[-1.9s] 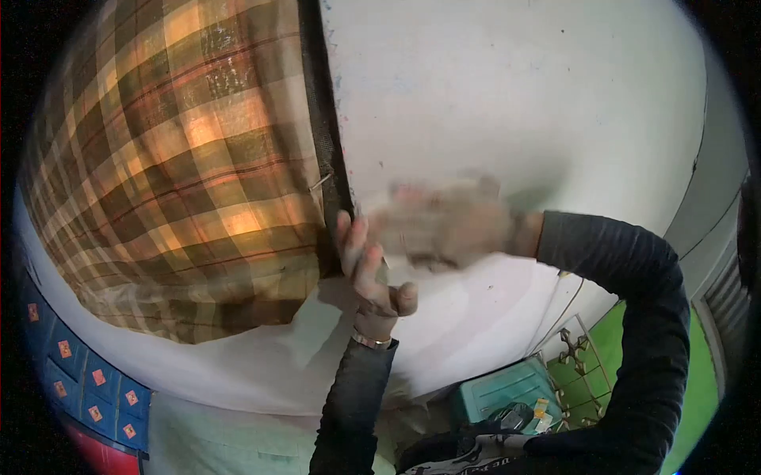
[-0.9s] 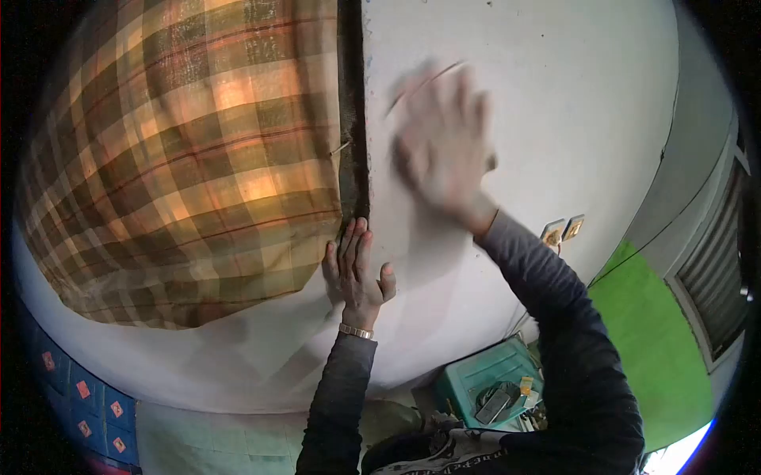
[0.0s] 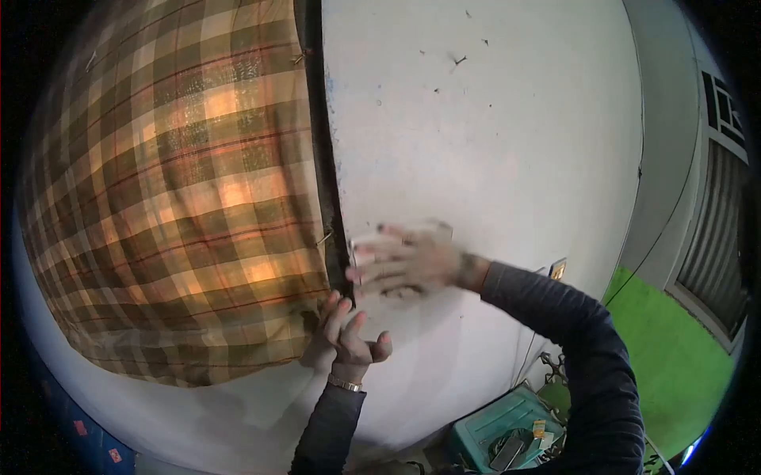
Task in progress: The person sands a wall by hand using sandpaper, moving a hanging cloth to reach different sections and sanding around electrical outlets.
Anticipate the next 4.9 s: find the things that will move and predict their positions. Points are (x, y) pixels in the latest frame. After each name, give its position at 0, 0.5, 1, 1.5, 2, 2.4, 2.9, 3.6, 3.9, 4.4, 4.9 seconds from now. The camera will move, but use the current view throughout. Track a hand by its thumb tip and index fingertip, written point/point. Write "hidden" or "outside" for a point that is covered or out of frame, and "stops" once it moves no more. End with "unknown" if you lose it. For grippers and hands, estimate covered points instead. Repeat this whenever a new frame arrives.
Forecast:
white sandpaper sheet: (396, 254) (397, 168) (419, 69) (390, 180) (403, 51) (398, 54) (406, 243) (414, 244) (411, 215) (401, 224) (402, 95)
left hand: (389, 330)/(357, 308) (411, 272)/(372, 250) (420, 280)/(391, 260) (418, 282)/(402, 265) (416, 285)/(401, 267) (415, 290)/(392, 274) (388, 201)/(340, 169) (342, 167)/(328, 120) (320, 167)/(322, 125) (305, 165)/(325, 126) (337, 166)/(320, 126)
right hand: (386, 288)/(354, 281) (397, 213)/(359, 212) (382, 70)/(373, 24) (391, 207)/(352, 195) (387, 70)/(374, 31) (368, 93)/(349, 58) (406, 283)/(373, 264) (397, 276)/(380, 246) (385, 230)/(381, 187) (372, 237)/(366, 196) (368, 98)/(373, 51)

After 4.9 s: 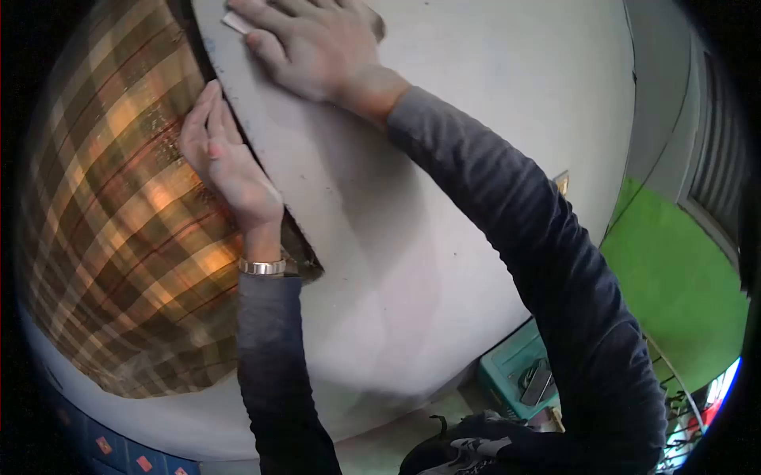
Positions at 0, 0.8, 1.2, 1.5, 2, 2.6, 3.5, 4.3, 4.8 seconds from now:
white sandpaper sheet: (291, 21) (460, 106) (461, 139) (432, 194) (515, 126) (487, 156) (496, 173) (517, 65) (535, 103)
left hand: (208, 134)/(203, 95) (367, 128)/(335, 65) outside outside outside outside outside outside unknown
right hand: (246, 42)/outside (433, 144)/(405, 115) (451, 159)/(422, 137) (440, 208)/(415, 189) (495, 153)/(485, 124) (482, 166)/(473, 129) (482, 199)/(470, 171) (476, 97)/(472, 64) unknown

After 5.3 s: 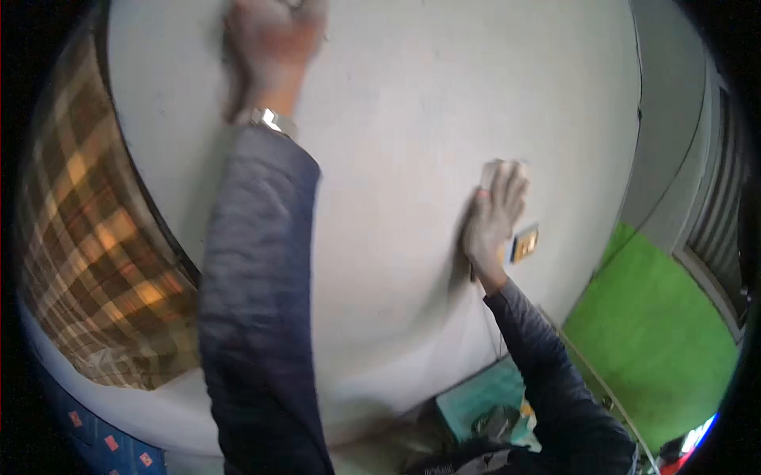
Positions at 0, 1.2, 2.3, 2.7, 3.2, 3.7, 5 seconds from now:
white sandpaper sheet: (504, 190) (470, 119) (381, 231) (378, 262) (435, 232) (404, 210) (431, 232)
left hand: outside (319, 75)/(295, 60) (288, 320)/(250, 308) (294, 330)/(262, 308) (290, 330)/(268, 307) (274, 347)/(256, 327) (295, 358)/(279, 335)
right hand: (473, 194)/(491, 165) (442, 151)/(435, 110) (349, 255)/(355, 219) (348, 280)/(350, 248) (412, 233)/(437, 200) (374, 215)/(403, 176) (394, 245)/(419, 211)

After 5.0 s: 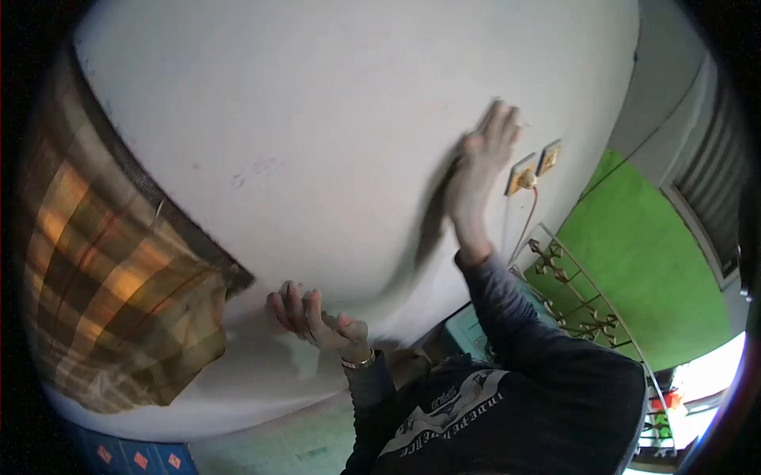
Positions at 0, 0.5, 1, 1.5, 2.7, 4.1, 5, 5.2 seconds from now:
white sandpaper sheet: (495, 137) (496, 56) outside hidden hidden hidden hidden (132, 80)
left hand: (343, 315)/(312, 288) (361, 256)/(326, 209) unknown
right hand: (451, 152)/(477, 112) (466, 92)/(476, 44) (478, 6)/outside unknown

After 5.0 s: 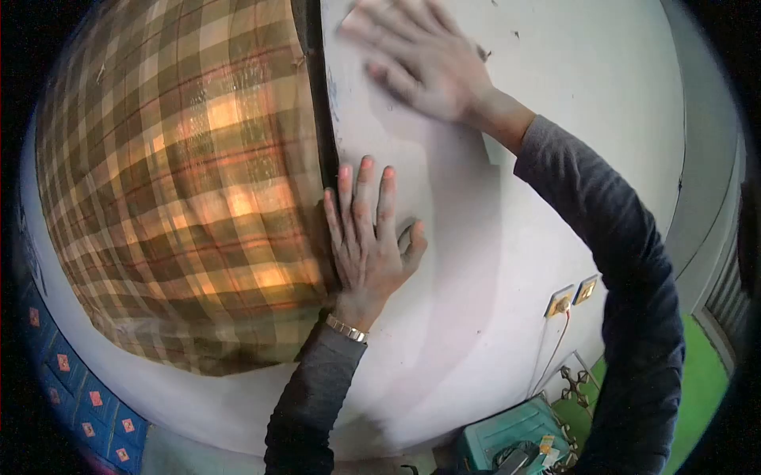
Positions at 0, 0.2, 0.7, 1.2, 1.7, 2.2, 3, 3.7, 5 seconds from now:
white sandpaper sheet: (398, 33) (376, 177) (418, 170) (562, 81) (530, 39) (533, 5) (617, 75) (621, 104) (617, 190)
left hand: (414, 220)/(379, 166) (431, 258)/(413, 216) (433, 267)/(416, 234) (448, 138)/(428, 71) (466, 39)/outside (444, 4)/outside (544, 72)/(549, 28) (538, 65)/(547, 51) (589, 99)/(607, 78)
right hand: (371, 99)/(331, 63) (390, 174)/(342, 143) (435, 183)/(404, 154) (527, 115)/(514, 77) (533, 46)/(516, 14) (537, 11)/outside (592, 80)/(586, 53) (609, 108)/(608, 83) (598, 203)/(612, 180)

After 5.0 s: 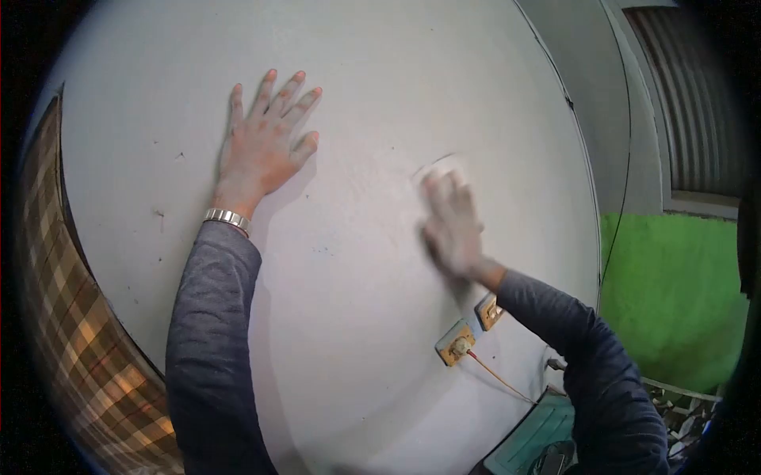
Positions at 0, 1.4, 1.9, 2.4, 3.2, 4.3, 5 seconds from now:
white sandpaper sheet: (445, 188) (446, 248) (479, 170) (442, 191) (470, 125) (382, 120) hidden
left hand: (310, 130)/(319, 84) (427, 202)/(446, 175) (429, 187)/(450, 167) (431, 183)/(462, 159) (431, 180)/(459, 148) (437, 179)/(459, 139) (448, 188)/(466, 148)
right hand: (425, 222)/(430, 182) (428, 268)/(446, 230) (456, 180)/(467, 154) (427, 188)/(432, 151) (435, 152)/(434, 124) (395, 113)/(388, 87) (426, 187)/(424, 148)

